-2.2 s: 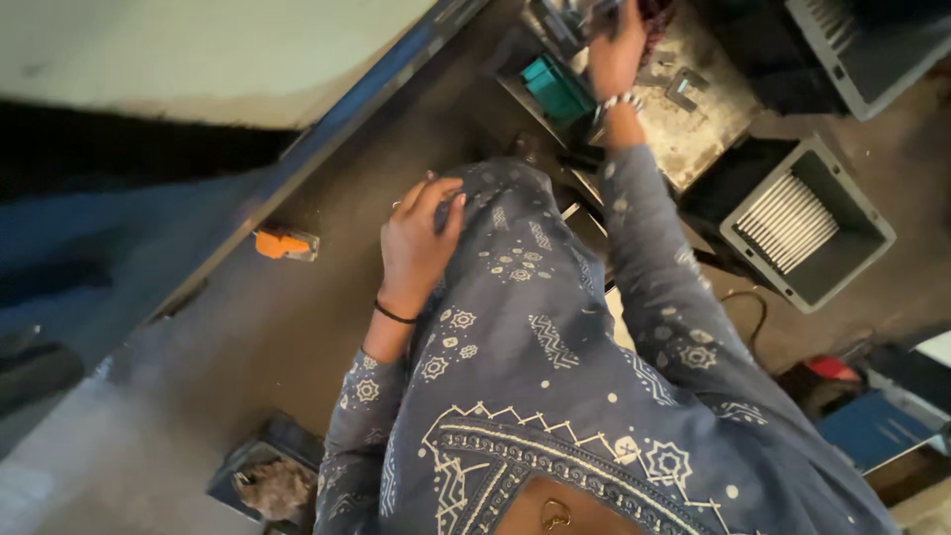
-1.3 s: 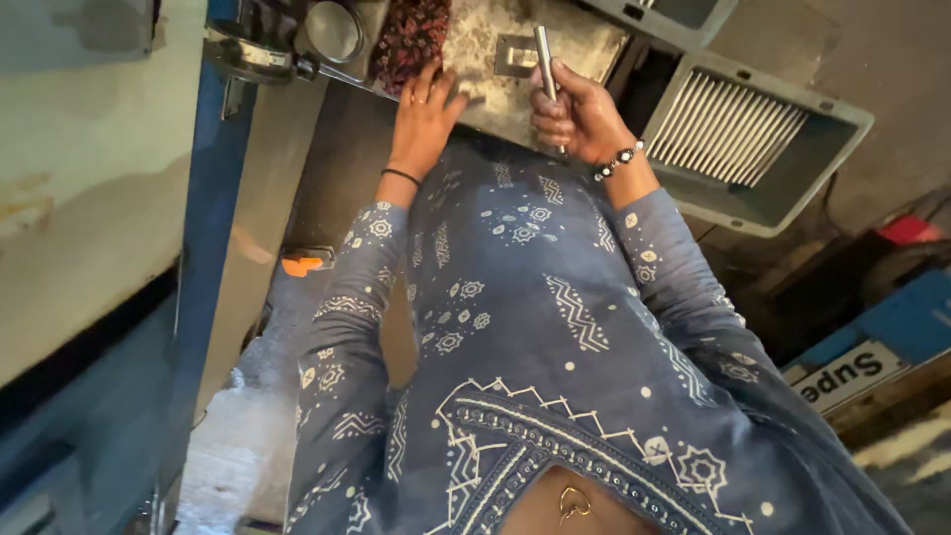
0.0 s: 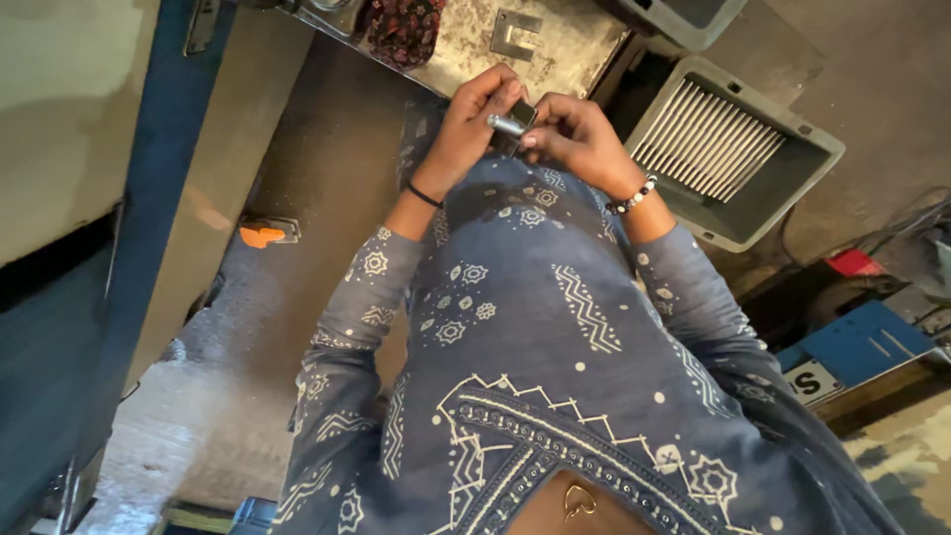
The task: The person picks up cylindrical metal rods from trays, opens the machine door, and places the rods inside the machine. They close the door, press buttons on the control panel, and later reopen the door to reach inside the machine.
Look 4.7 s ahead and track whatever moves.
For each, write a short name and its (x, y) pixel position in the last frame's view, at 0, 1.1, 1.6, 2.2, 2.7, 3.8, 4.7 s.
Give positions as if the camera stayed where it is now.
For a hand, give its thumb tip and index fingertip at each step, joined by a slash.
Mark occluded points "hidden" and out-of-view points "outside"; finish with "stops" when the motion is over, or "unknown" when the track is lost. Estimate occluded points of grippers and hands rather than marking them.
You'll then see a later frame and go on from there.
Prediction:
shiny steel rod: (505, 126) (521, 101) (534, 93) (532, 103) (530, 100) (706, 173) (742, 169)
small dark snap gauge: (516, 123) hidden (451, 46) stops
H-shaped metal snap gauge: (516, 34) (486, 44) (506, 108) (518, 107) (516, 115) (475, 45) (487, 41)
left hand: (519, 84)/(521, 103) (487, 63)/outside (520, 63)/(520, 82) (528, 73)/(544, 87) (546, 63)/(566, 52) (466, 35)/outside (458, 70)/(465, 37)
right hand: (528, 137)/(530, 136) (521, 107)/(529, 104) (539, 103)/(530, 120) (547, 121)/(528, 160) (536, 107)/(525, 138) (700, 184)/(728, 169) (759, 163)/(744, 147)

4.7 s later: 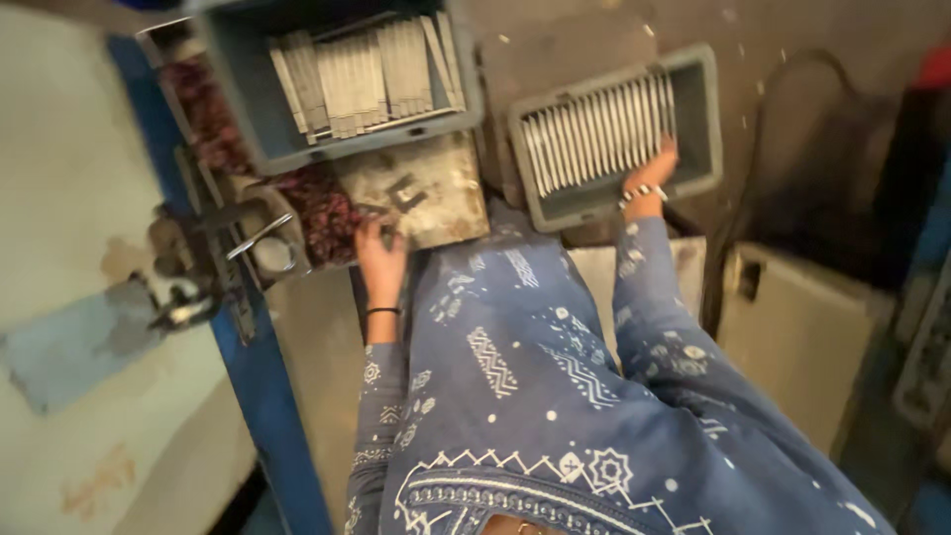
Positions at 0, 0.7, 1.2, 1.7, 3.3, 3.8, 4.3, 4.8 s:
left hand: (400, 223)/(389, 202) (402, 361)/(397, 352) (443, 504)/(435, 504) outside outside unknown
right hand: (671, 98)/(655, 94) (384, 331)/(357, 304) (434, 496)/(422, 502) outside outside outside outside outside

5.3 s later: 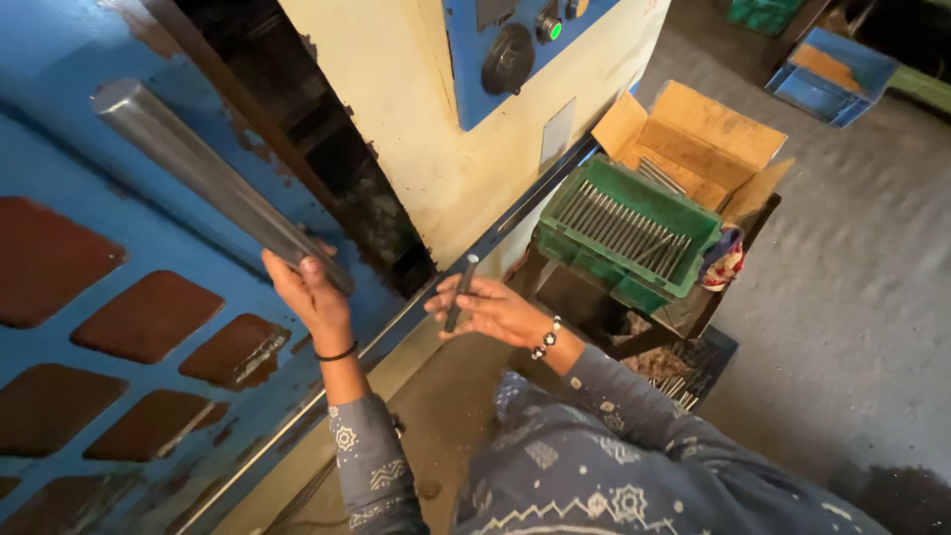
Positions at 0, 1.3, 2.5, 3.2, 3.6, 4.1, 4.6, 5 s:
dull steel rod: (461, 293) (379, 254) (333, 244) (337, 250) (335, 256) stops
left hand: (310, 260)/(295, 236) (266, 272)/(209, 252) (291, 225)/(262, 207) (294, 229)/(268, 212) (289, 233)/(262, 219) stops
right hand: (461, 298)/(442, 288) (346, 260)/(321, 234) (304, 256)/(279, 230) (311, 263)/(282, 234) (306, 268)/(275, 240) stops

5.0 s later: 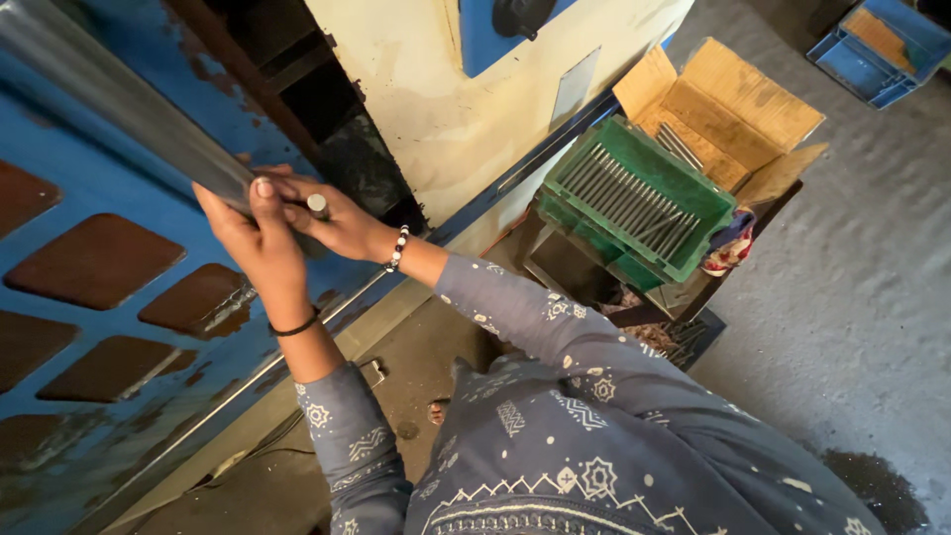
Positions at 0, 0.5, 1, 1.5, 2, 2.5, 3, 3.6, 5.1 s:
dull steel rod: (318, 207) (325, 208) (323, 225) (342, 249) (371, 231) (361, 249) (362, 250) (272, 299) hidden
blue sliding machine door with steel handle: (141, 260) (141, 260) (141, 260) (141, 260) (141, 260) (141, 260) (100, 213) outside outside
left hand: (262, 180)/(231, 159) (265, 180)/(235, 159) (262, 188)/(235, 171) (274, 196)/(248, 189) (305, 184)/(278, 175) (313, 209)/(280, 201) (304, 193)/(288, 185) (201, 267)/(175, 260) (14, 384)/(9, 394)
right hand: (282, 217)/(253, 184) (287, 217)/(258, 182) (286, 226)/(258, 196) (294, 229)/(263, 207) (311, 208)/(281, 193) (311, 231)/(281, 210) (307, 229)/(274, 201) (216, 301)/(179, 277) (25, 188)/(6, 231)

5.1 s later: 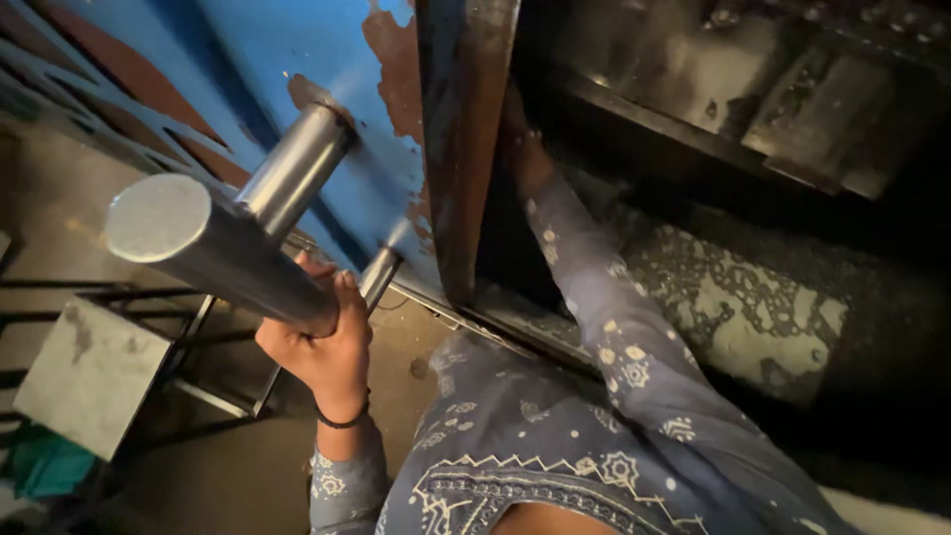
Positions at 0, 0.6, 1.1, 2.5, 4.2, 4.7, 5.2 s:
blue sliding machine door with steel handle: (267, 126) (246, 104) (231, 113) (219, 93) (381, 266) (481, 295) (503, 322)
machined steel rod: hidden hidden (507, 65) hidden hidden outside outside
left hand: (344, 273)/(334, 276) (336, 280)/(336, 295) (334, 278)/(342, 303) (341, 283)/(333, 301) (449, 319)/(433, 313) (502, 372)/(487, 373) outside/(567, 515)
right hand: (505, 56)/(459, 62) (549, 57)/(504, 44) (532, 38)/(510, 45) (484, 72)/(455, 76) outside outside outside

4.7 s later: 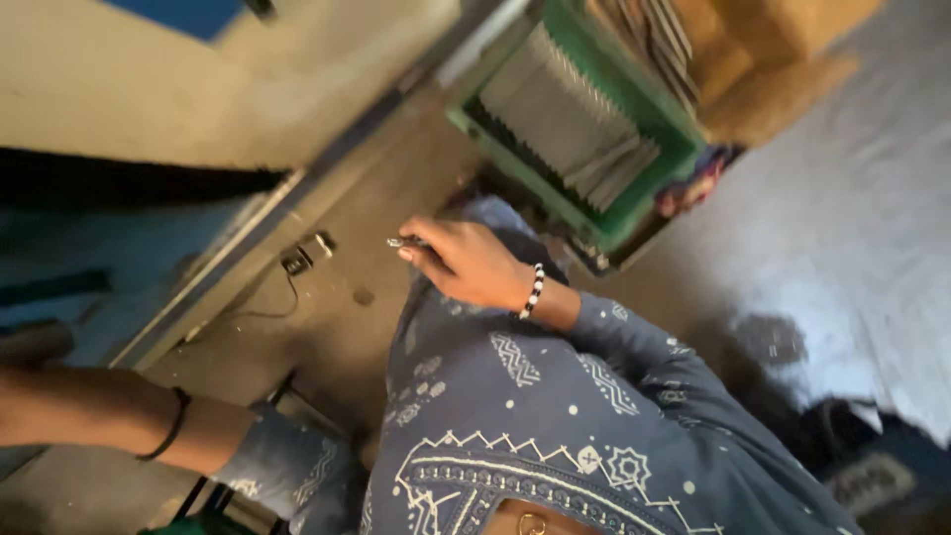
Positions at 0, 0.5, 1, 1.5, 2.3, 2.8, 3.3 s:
blue sliding machine door with steel handle: (104, 275) (167, 255) (167, 255) (167, 255) hidden hidden hidden
machined steel rod: (407, 242) (590, 252) (522, 268) (433, 289) (437, 310) (443, 311) (498, 287)
flat gray metal snap gauge: hidden hidden hidden (433, 272) (426, 312) (439, 298) (440, 285)
left hand: outside/(39, 353) (378, 305)/(359, 276) (485, 280)/(479, 264) (408, 262)/(426, 255) (414, 287)/(425, 298) (424, 274)/(438, 294) (446, 289)/(433, 289)
right hand: (404, 255)/(404, 236) (571, 260)/(595, 262) (556, 247)/(571, 248) (434, 297)/(437, 287) (437, 314)/(435, 313) (438, 325)/(446, 317) (479, 268)/(481, 287)

